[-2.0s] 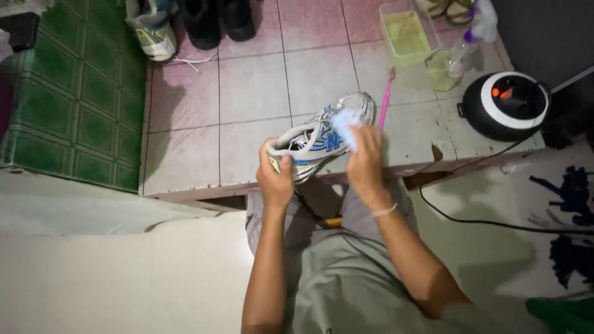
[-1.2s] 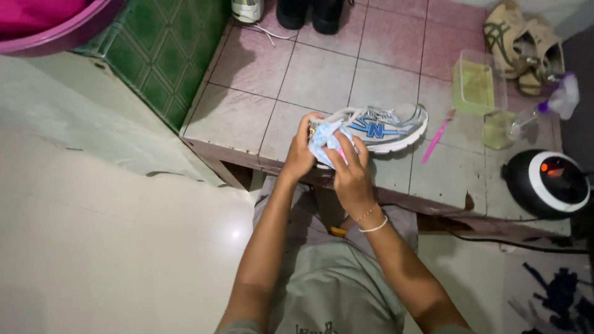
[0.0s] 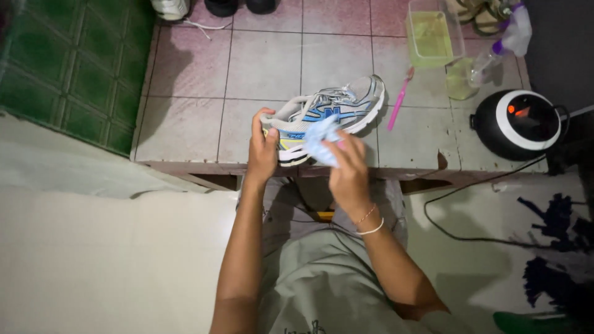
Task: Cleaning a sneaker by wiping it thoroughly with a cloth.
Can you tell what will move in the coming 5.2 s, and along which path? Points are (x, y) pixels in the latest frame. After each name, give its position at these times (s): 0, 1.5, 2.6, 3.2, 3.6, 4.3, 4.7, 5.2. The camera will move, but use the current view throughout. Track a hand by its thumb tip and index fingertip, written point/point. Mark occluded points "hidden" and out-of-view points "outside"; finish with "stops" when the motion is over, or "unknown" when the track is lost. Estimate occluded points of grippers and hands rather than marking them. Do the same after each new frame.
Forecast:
white and blue sneaker: (325, 118) (336, 114) (337, 136) (346, 131) (340, 137) (342, 126) stops
light blue cloth: (323, 141) (377, 72) (352, 111) (324, 155) (390, 98) (354, 142) (307, 161) (318, 152)
left hand: (274, 129)/(273, 113) (322, 160)/(327, 148) (321, 175)/(302, 146) (316, 175)/(297, 147) (317, 176)/(297, 146) (316, 172)/(297, 145) (315, 173)/(296, 146) (318, 174)/(296, 151)
right hand: (339, 154)/(324, 141) (394, 88)/(377, 72) (370, 128)/(354, 118) (343, 161)/(330, 154) (394, 114)/(390, 103) (366, 148)/(361, 144) (321, 168)/(312, 164) (336, 154)/(326, 151)

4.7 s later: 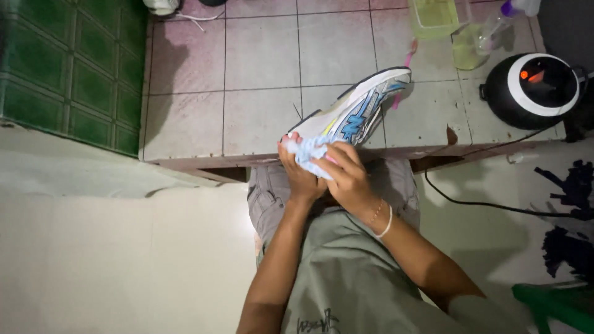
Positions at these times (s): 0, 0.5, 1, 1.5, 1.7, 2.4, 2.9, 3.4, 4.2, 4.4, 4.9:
white and blue sneaker: (348, 116) (347, 120) (345, 127) (344, 119) (348, 115) (347, 119) (349, 120) (343, 127) (342, 128) (345, 120) (346, 128)
light blue cloth: (312, 154) (323, 144) (372, 95) (335, 113) (323, 136) (314, 149) (327, 137) (378, 100) (372, 101) (321, 141) (382, 103)
left hand: (321, 165)/(300, 140) (324, 165)/(301, 145) (324, 164)/(300, 140) (325, 164)/(301, 141) (326, 163)/(300, 143) (326, 164)/(300, 145) (326, 166)/(304, 144) (327, 166)/(303, 142) (331, 169)/(303, 141) stops
right hand: (326, 160)/(317, 157) (340, 145)/(330, 143) (381, 116)/(366, 97) (348, 126)/(331, 113) (340, 146)/(321, 140) (333, 152)/(317, 146) (342, 150)/(324, 139) (384, 120)/(373, 99) (380, 119)/(382, 89) (347, 141)/(330, 123) (402, 109)/(389, 83)

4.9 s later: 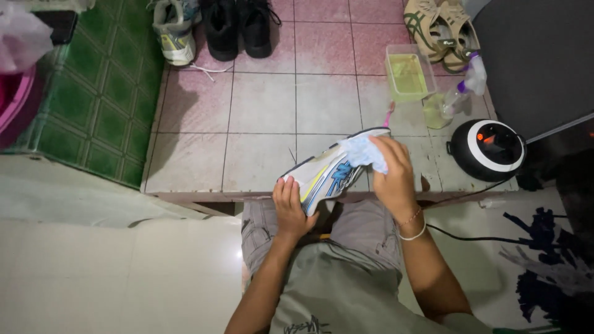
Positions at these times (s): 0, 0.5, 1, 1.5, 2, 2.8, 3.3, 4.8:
white and blue sneaker: (334, 170) (334, 162) (336, 164) (335, 163) (336, 159) (327, 165) (335, 155) (329, 165)
light blue cloth: (366, 152) (328, 177) (317, 187) (324, 189) (304, 197) (345, 151) (292, 171) (323, 159)
left hand: (321, 208)/(296, 182) (320, 212)/(295, 183) (318, 206)/(295, 182) (315, 204)/(294, 181) (311, 201)/(293, 180) (302, 191)/(286, 158) (309, 201)/(281, 170) (313, 204)/(305, 179)
right hand: (382, 158)/(372, 137) (349, 174)/(334, 160) (340, 180)/(323, 169) (348, 180)/(330, 172) (328, 187)/(309, 181) (357, 160)/(351, 146) (312, 178)/(296, 165) (338, 164)/(327, 152)

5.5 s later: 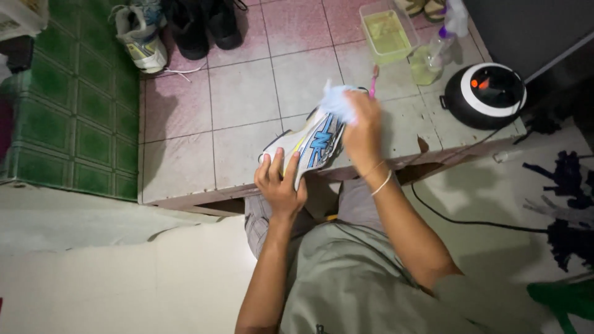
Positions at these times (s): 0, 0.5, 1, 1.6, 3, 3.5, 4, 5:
white and blue sneaker: (313, 139) (311, 132) (306, 128) (311, 127) (313, 120) (305, 125) (303, 125) (313, 131)
light blue cloth: (338, 102) (324, 116) (315, 114) (281, 165) (356, 100) (341, 113) (296, 117) (319, 142)
left hand: (302, 173)/(298, 155) (300, 168)/(285, 153) (292, 166)/(275, 143) (295, 166)/(271, 156) (273, 138)/(268, 124) (283, 143)/(264, 132) (267, 137)/(246, 120) (282, 154)/(262, 136)
right hand: (350, 115)/(338, 105) (342, 127)/(329, 113) (336, 127)/(320, 109) (301, 150)/(283, 145) (369, 110)/(358, 97) (350, 126)/(342, 111) (314, 126)/(303, 110) (332, 151)/(329, 135)

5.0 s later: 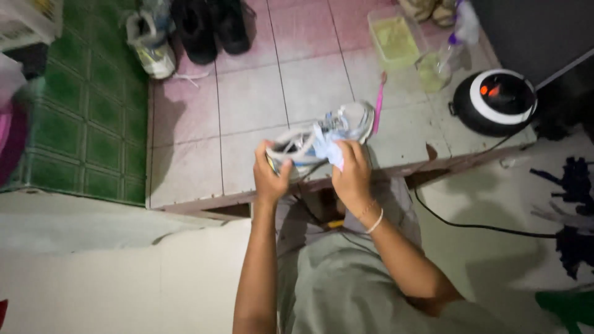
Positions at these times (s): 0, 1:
left hand: (289, 159)/(269, 141) (307, 157)/(306, 157)

